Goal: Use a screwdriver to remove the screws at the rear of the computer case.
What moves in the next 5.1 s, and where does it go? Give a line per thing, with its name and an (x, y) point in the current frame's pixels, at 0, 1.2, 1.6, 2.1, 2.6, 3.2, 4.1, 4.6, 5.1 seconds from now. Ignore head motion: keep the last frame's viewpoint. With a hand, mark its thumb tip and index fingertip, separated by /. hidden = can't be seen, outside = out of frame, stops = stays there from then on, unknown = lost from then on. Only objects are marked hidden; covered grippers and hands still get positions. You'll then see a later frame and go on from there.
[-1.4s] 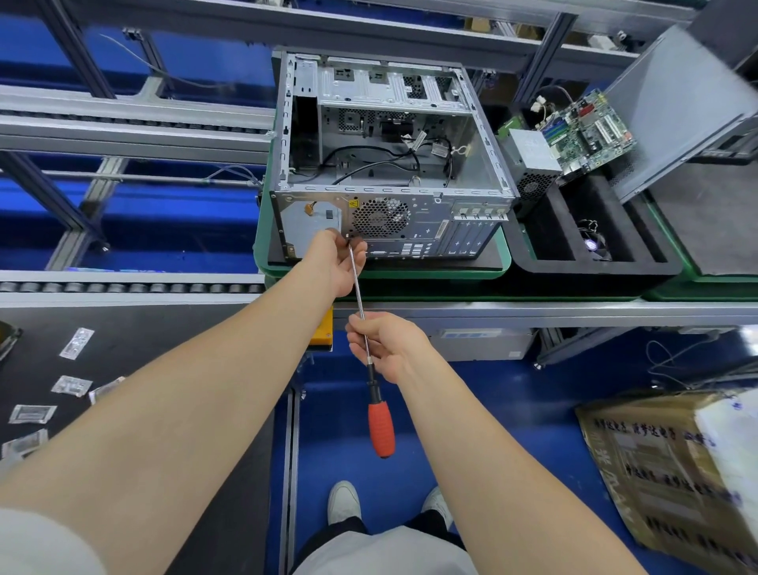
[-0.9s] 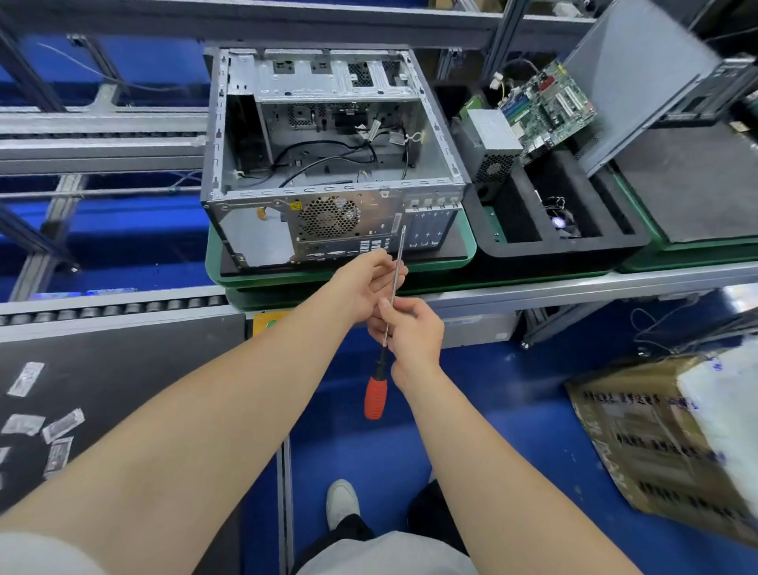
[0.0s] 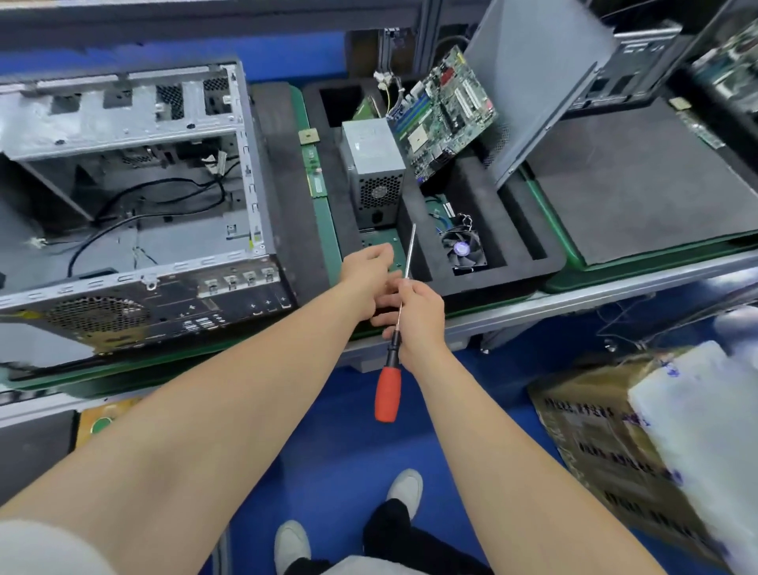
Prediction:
red-handled screwdriver: (397, 332) (208, 487) (215, 471) (211, 462) (203, 465) (193, 465) (197, 465) (207, 462) (217, 457)
left hand: (392, 250)/(397, 247) (166, 358)/(179, 338) (158, 343)/(176, 331) (153, 338)/(177, 325) (161, 336)/(188, 338) (163, 337)/(186, 323) (167, 334)/(182, 334) (166, 335)/(179, 335) (162, 330)/(194, 334)
right hand: (403, 283)/(384, 287) (189, 409)/(177, 438) (187, 399)/(170, 411) (180, 390)/(158, 396) (167, 408)/(137, 427) (159, 415)/(143, 427) (168, 409)/(155, 423) (175, 401)/(153, 422) (179, 398)/(163, 412)

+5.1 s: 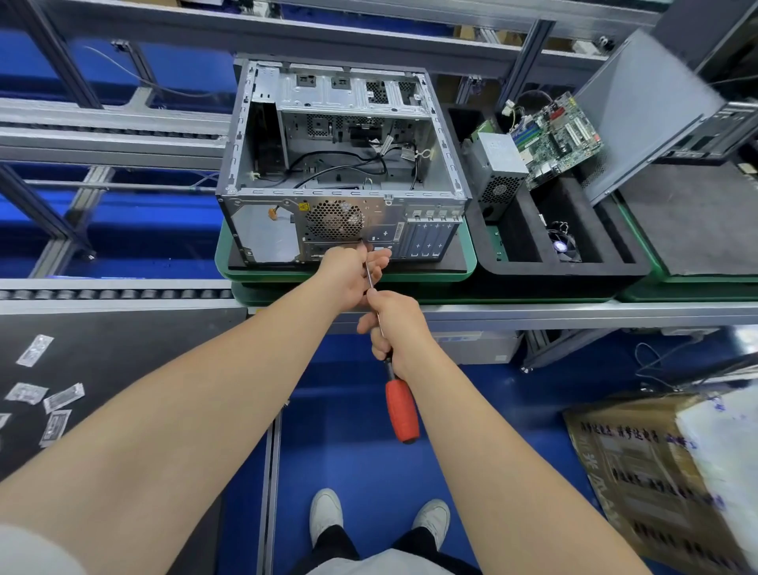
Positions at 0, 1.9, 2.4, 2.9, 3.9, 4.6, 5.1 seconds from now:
red-handled screwdriver: (387, 350) (380, 345) (380, 349) (386, 347) (385, 340) (364, 351) (369, 347)
right hand: (375, 295)/(359, 305) (371, 293)/(352, 290) (373, 307)/(353, 306) (375, 299)/(363, 305) (373, 310)/(374, 311) (348, 313)/(352, 313) (355, 308)/(346, 306)

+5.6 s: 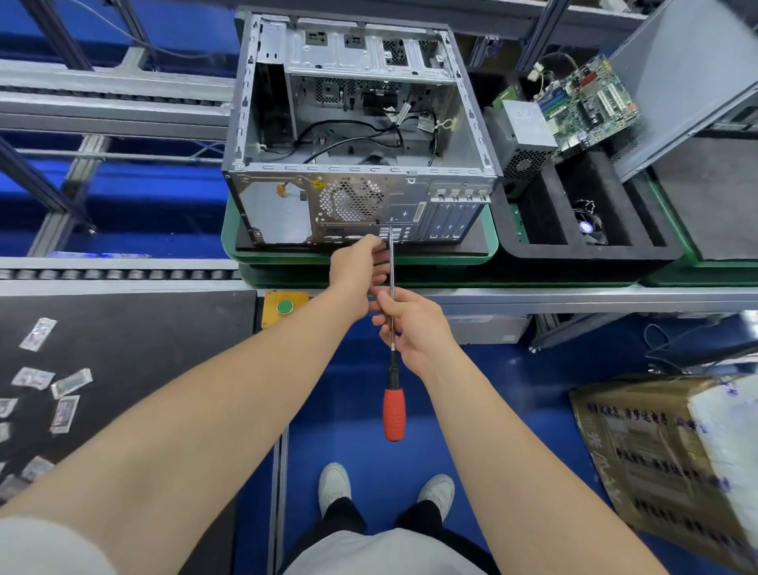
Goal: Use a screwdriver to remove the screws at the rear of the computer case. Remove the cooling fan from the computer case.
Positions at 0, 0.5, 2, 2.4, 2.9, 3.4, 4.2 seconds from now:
red-handled screwdriver: (393, 344) (405, 339) (553, 235) (587, 220) (589, 221) (582, 225) (582, 225)
left hand: (379, 245)/(387, 251) (377, 229)/(393, 231) (539, 192)/(545, 202) (588, 218)/(584, 214) (590, 226)/(581, 210) (572, 128)/(582, 121) (350, 162)/(348, 173)
right hand: (379, 297)/(372, 295) (394, 297)/(386, 292) (584, 190)/(567, 192) (617, 206)/(601, 200) (604, 216)/(618, 219) (593, 138)/(603, 132) (382, 173)/(392, 180)

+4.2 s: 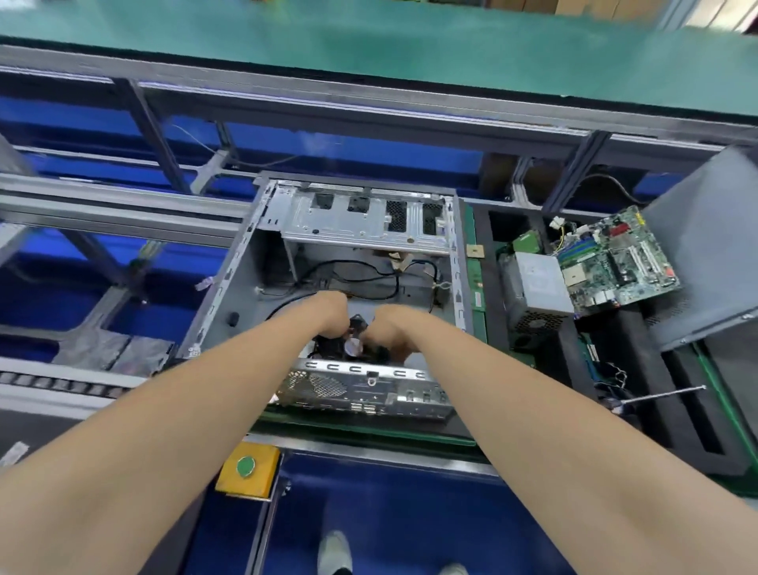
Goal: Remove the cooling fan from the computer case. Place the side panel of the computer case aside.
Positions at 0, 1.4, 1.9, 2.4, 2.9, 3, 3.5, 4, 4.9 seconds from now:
red-handled screwdriver: (622, 403) (622, 403) (622, 403) (622, 403) (619, 397) (620, 398) (605, 361) (579, 291) (686, 345)
black case cooling fan: (353, 344) (506, 247) (583, 326) (613, 351) (596, 356) stops
left hand: (335, 320)/(333, 328) (503, 194)/(505, 207) (561, 304)/(566, 309) (610, 370)/(593, 359) (613, 403)/(604, 401) (612, 402)/(607, 402) (618, 366)/(604, 371) (604, 292)/(597, 292) (686, 335)/(699, 336)
right hand: (367, 334)/(378, 340) (543, 232)/(527, 233) (606, 301)/(595, 316) (643, 335)/(643, 347) (639, 347)/(644, 345) (641, 352)/(643, 344) (661, 333)/(662, 325) (588, 304)/(565, 305) (702, 339)/(678, 373)

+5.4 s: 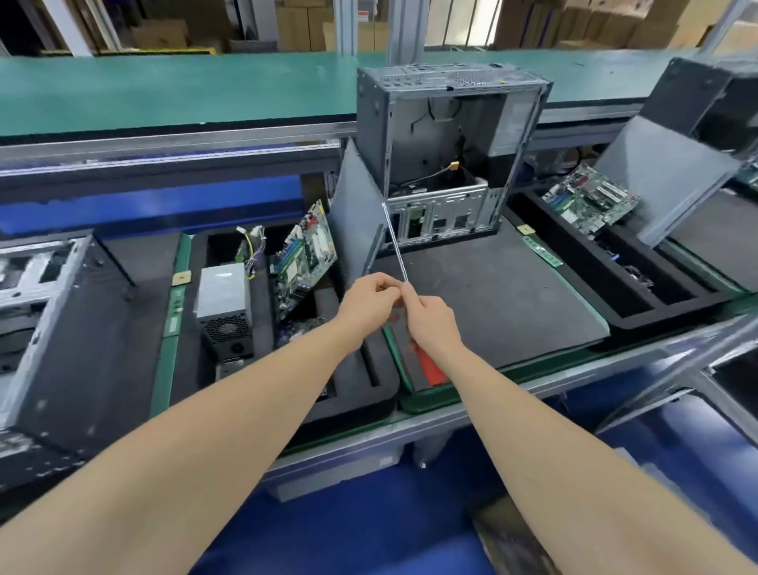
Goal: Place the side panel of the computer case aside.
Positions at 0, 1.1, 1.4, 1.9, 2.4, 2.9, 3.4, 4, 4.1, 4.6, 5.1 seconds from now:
red-handled screwdriver: (410, 299) (445, 271) (461, 244) (499, 222) (508, 183) (507, 184) (509, 189) (423, 263) (418, 272) (409, 313) (369, 320)
gray case side panel: (356, 219) (356, 219) (356, 219) (363, 207) (360, 202) (329, 220) (331, 201) (349, 211) (342, 212) (344, 205) (334, 198)
left hand: (394, 293)/(406, 293) (427, 239)/(431, 231) (424, 211)/(397, 203) (413, 181)/(376, 172) (390, 197)/(372, 161) (324, 225)/(312, 204) (393, 207)/(364, 190) (337, 206)/(320, 161) (319, 203)/(304, 178) (337, 189)/(329, 204) (307, 212)/(315, 220)
right hand: (405, 281)/(394, 320) (439, 245)/(448, 266) (460, 226)/(468, 243) (503, 206)/(502, 217) (504, 170)/(514, 168) (506, 178)/(521, 168) (504, 187)/(511, 189) (419, 246)/(419, 262) (412, 254)/(414, 269) (397, 291)/(401, 298) (324, 281)/(337, 228)

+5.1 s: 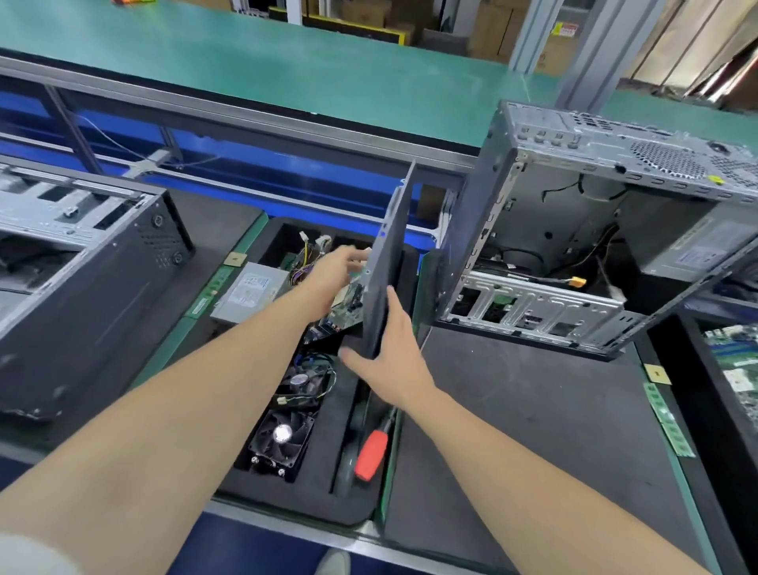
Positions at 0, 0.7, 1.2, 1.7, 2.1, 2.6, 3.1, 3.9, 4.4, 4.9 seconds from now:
red-handled screwdriver: (390, 421) (390, 421) (390, 421) (390, 421) (390, 421) (399, 385) (389, 382) (399, 361) hidden hidden
gray case side panel: (388, 261) (404, 249) (377, 241) (345, 239) (404, 283) stops
green motherboard: (343, 302) (358, 276) (327, 274) (321, 318) (321, 318) (321, 318) (321, 318) (321, 318) (321, 318) hidden
left hand: (364, 254)/(373, 263) (389, 307)/(361, 290) (310, 271)/(310, 268) (289, 227)/(298, 227) (395, 198)/(411, 194) (416, 369)/(411, 355) (375, 380)/(387, 380) (358, 384)/(378, 361) (471, 324)/(492, 302) (547, 302)/(527, 281)
right hand: (342, 347)/(390, 287) (391, 330)/(397, 312) (371, 320)/(397, 264) (329, 309)/(364, 257) (392, 343)/(397, 320) (460, 374)/(454, 363) (417, 381)/(406, 380) (410, 386)/(400, 383) (515, 336)/(520, 330) (593, 302)/(606, 296)

